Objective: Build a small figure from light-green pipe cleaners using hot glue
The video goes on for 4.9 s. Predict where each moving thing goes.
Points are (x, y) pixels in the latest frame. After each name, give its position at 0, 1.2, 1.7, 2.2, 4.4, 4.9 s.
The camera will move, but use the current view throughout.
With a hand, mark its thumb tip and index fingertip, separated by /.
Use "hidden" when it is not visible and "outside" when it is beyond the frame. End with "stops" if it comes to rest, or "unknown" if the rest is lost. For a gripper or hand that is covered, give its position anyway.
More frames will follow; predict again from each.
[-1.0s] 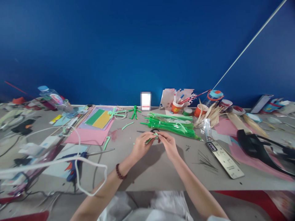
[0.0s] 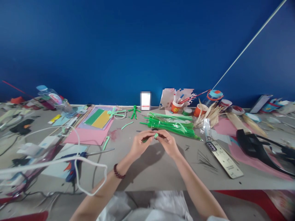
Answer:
light-green pipe cleaner figure with round head: (156, 136) (154, 136) (154, 136) (154, 136) (148, 142) (150, 138)
blue hot glue gun: (74, 163) (74, 163) (74, 163) (74, 163) (78, 158) (97, 145)
right hand: (157, 137)/(155, 133) (156, 139)/(154, 134) (157, 138)/(158, 126) (157, 136)/(158, 129) (68, 176)/(77, 174) (87, 159)/(97, 160)

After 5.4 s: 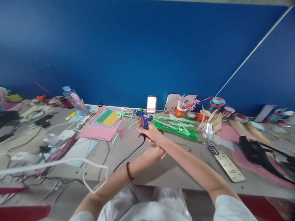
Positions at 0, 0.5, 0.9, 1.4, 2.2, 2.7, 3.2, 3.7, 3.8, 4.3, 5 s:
light-green pipe cleaner figure with round head: (153, 137) (149, 136) (147, 131) stops
blue hot glue gun: (144, 118) (173, 121) (173, 129) (169, 134) (167, 136) stops
left hand: (169, 150)/(167, 147) (151, 138)/(150, 133) (147, 133)/(146, 130) (145, 134)/(146, 131) stops
right hand: (137, 129)/(139, 128) (168, 131)/(169, 129) (172, 134)/(168, 135) (166, 139)/(163, 140) (163, 141)/(162, 145) (162, 142)/(162, 148) stops

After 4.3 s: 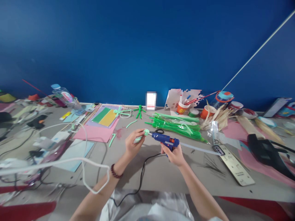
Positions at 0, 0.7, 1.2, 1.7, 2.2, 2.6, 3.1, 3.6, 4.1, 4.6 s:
light-green pipe cleaner figure with round head: (145, 134) (144, 133) (145, 134) (144, 134) (141, 137) (142, 136) (143, 138) (143, 139) (144, 140) (146, 140)
blue hot glue gun: (168, 141) (168, 140) (167, 139) (167, 137) (174, 142) (179, 160) (171, 152) (170, 154) (172, 152) (172, 152)
left hand: (144, 137)/(145, 134) (143, 136)/(143, 133) (144, 138)/(144, 134) (143, 136)/(141, 133) (141, 130)/(139, 128) (141, 131)/(139, 128) (143, 133)/(142, 130) (143, 133)/(142, 130) (144, 135)/(143, 131) (146, 136)/(146, 133)
right hand: (162, 145)/(163, 152) (162, 144)/(162, 150) (163, 143)/(160, 147) (164, 141)/(162, 146) (170, 141)/(172, 151) (177, 158)/(179, 171) (167, 150)/(175, 165) (163, 146)/(169, 153) (149, 136)/(144, 133) (153, 137)/(150, 137)

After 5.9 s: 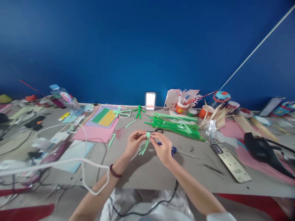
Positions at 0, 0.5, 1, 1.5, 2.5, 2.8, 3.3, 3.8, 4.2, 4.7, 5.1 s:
light-green pipe cleaner figure with round head: (147, 141) (146, 141) (146, 143) (147, 145) (148, 143) (147, 143) (143, 142) (140, 145) (141, 144) (144, 144) (146, 144)
short light-green pipe cleaner piece: (130, 123) (130, 123) (130, 123) (130, 123) (130, 123) (130, 123) (130, 123) (128, 125) (131, 123) (152, 132) (153, 135)
left hand: (146, 136)/(145, 135) (147, 137)/(145, 136) (146, 135)/(144, 136) (147, 135)/(145, 134) (147, 135)/(146, 134) (149, 137)/(146, 134) (145, 135)/(143, 132) (141, 139)/(141, 136) (142, 138)/(141, 134) (146, 137)/(144, 134) (148, 138)/(147, 136)
right hand: (152, 138)/(150, 138) (153, 140)/(149, 139) (152, 139)/(150, 139) (152, 137)/(151, 136) (154, 137)/(151, 136) (153, 137)/(150, 137) (155, 131)/(152, 130) (132, 126)/(129, 126) (135, 123)/(133, 124) (155, 131)/(156, 133) (153, 135)/(155, 137)

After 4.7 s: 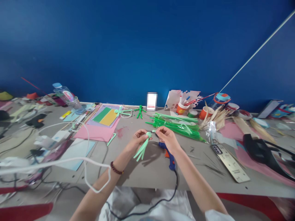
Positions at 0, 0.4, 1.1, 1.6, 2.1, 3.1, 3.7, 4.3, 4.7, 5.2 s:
light-green pipe cleaner figure with round head: (146, 143) (147, 143) (150, 139) (151, 138) (152, 138) (151, 138) (152, 139) (147, 138) (148, 142) (148, 141)
short light-green pipe cleaner piece: (154, 131) (155, 135) hidden hidden hidden hidden hidden (156, 136) (161, 146) hidden
left hand: (148, 136)/(146, 134) (150, 138)/(148, 135) (151, 140)/(149, 136) (151, 140)/(150, 136) (151, 140)/(150, 136) (151, 139)/(152, 137) (152, 140)/(152, 137) (149, 137)/(147, 133) stops
right hand: (157, 131)/(158, 133) (155, 135)/(157, 136) (155, 136)/(158, 137) (156, 137)/(157, 138) (157, 137)/(157, 139) (157, 138)/(155, 138) (159, 138)/(156, 139) (167, 130)/(165, 129) (155, 137)/(154, 136) (158, 137)/(152, 137)

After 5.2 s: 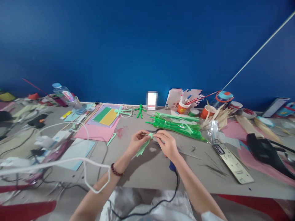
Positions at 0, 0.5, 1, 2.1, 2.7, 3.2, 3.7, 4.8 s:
light-green pipe cleaner figure with round head: (147, 141) (146, 141) (146, 141) (148, 139) (147, 141) (144, 136) (140, 133) (147, 136)
blue hot glue gun: (172, 161) (172, 161) (172, 161) (172, 161) (172, 161) (171, 151) (173, 154) (169, 146)
short light-green pipe cleaner piece: hidden hidden hidden (161, 139) (157, 134) (154, 130) (148, 125) (155, 131)
left hand: (150, 136)/(149, 135) (149, 136)/(147, 135) (149, 136)/(146, 136) (150, 137)/(148, 134) (149, 136)/(148, 134) (145, 133)/(144, 130) (142, 129)/(139, 127) (148, 135)/(147, 131)
right hand: (158, 137)/(152, 137) (157, 140)/(150, 138) (156, 139)/(153, 140) (158, 137)/(157, 138) (159, 135)/(157, 135) (169, 155)/(178, 167) (172, 158)/(172, 161) (162, 152)/(162, 151)

